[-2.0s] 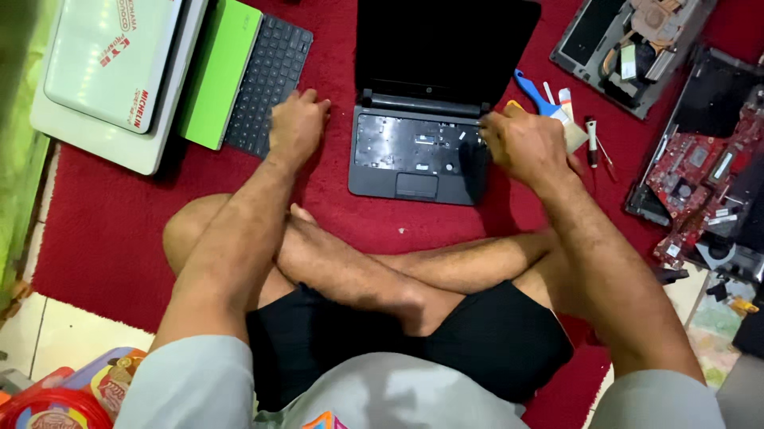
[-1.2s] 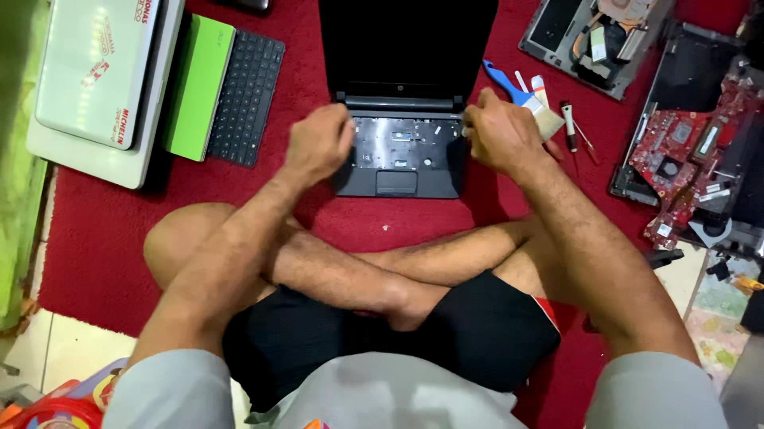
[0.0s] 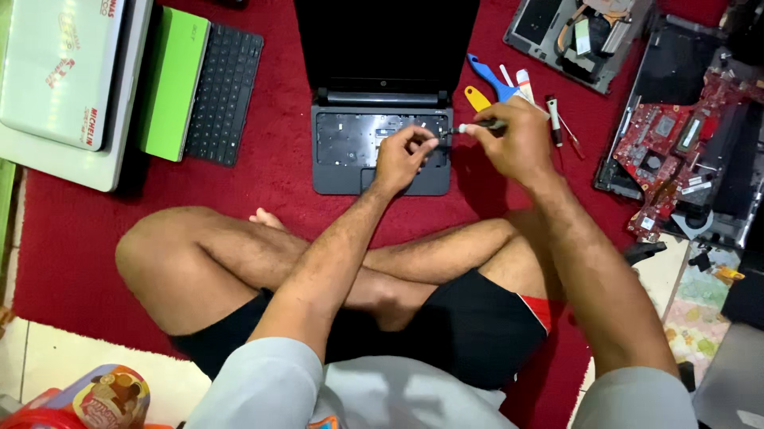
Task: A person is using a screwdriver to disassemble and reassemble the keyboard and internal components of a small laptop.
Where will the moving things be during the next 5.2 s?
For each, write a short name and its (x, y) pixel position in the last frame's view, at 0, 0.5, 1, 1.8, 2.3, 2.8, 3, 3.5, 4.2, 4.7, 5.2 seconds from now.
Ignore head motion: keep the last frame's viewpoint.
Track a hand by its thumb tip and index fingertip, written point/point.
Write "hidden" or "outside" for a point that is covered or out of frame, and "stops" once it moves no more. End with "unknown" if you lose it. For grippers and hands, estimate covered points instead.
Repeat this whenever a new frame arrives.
black and silver screwdriver: (473, 127) (476, 132) (468, 134) (451, 132) (453, 122) (458, 124) (461, 123) (451, 127) (452, 131) (436, 131) (430, 130)
left hand: (436, 142)/(433, 139) (434, 141)/(437, 138) (442, 149)/(439, 136) (441, 146)/(436, 129) (259, 76)/(280, 106) (270, 127)/(268, 131) (281, 134)/(275, 132) (327, 128)/(314, 130) (384, 132)/(389, 139) (396, 146)/(396, 139) (395, 143)/(398, 139)
right hand: (469, 130)/(475, 120) (476, 137)/(477, 124) (468, 137)/(466, 126) (449, 133)/(456, 121) (455, 123)/(442, 93) (457, 129)/(451, 97) (462, 126)/(458, 104) (448, 131)/(455, 121) (453, 131)/(458, 124) (434, 139)/(431, 125) (427, 132)/(427, 120)

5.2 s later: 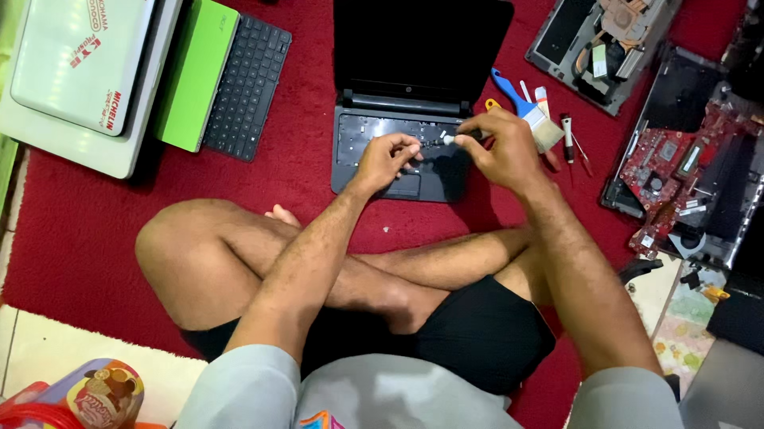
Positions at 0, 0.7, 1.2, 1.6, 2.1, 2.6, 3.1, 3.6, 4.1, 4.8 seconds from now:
black laptop keyboard: (247, 87) (247, 87) (247, 87) (247, 87) (247, 87) (245, 96) (237, 24) (403, 128) (402, 140) (405, 141)
black and silver screwdriver: (458, 138) (433, 139) (432, 130) (434, 122) (480, 122) (489, 168) hidden hidden hidden hidden
left hand: (417, 148)/(421, 145) (400, 159)/(416, 114) (394, 128)/(407, 95) (247, 74)/(253, 59) (238, 93)/(209, 106) (219, 123)/(228, 133) (188, 84)/(177, 77) (346, 126)/(338, 87) (349, 140)/(353, 110) (343, 144)/(353, 108)
right hand: (456, 140)/(457, 128) (431, 138)/(436, 134) (430, 134)/(436, 130) (437, 138)/(431, 120) (478, 132)/(479, 122) (497, 187)/(498, 178) (479, 152)/(496, 133) (453, 137)/(465, 95) (449, 151)/(455, 118) (451, 153)/(461, 122)

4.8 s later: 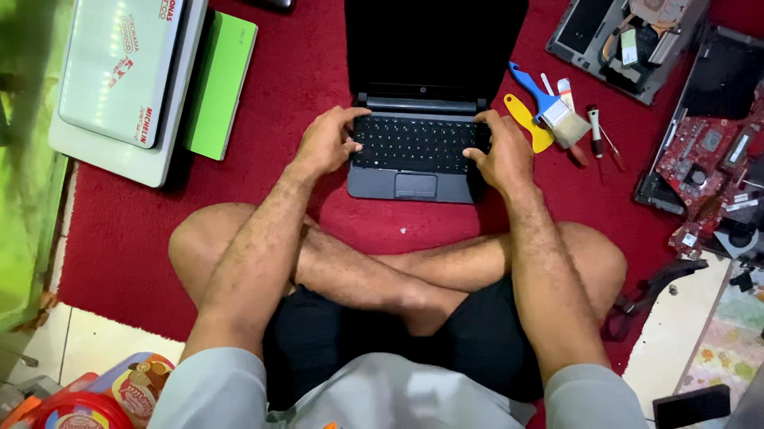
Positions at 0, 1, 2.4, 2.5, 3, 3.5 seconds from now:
left hand: (358, 149)/(367, 113) (358, 149)/(365, 135) (372, 186)/(363, 154) (375, 184)/(365, 152) (377, 187)/(365, 153) (391, 201)/(372, 156)
right hand: (467, 154)/(476, 122) (466, 151)/(471, 128) (466, 185)/(479, 160) (469, 178)/(481, 157) (466, 148)/(478, 130) (463, 112)/(479, 76)

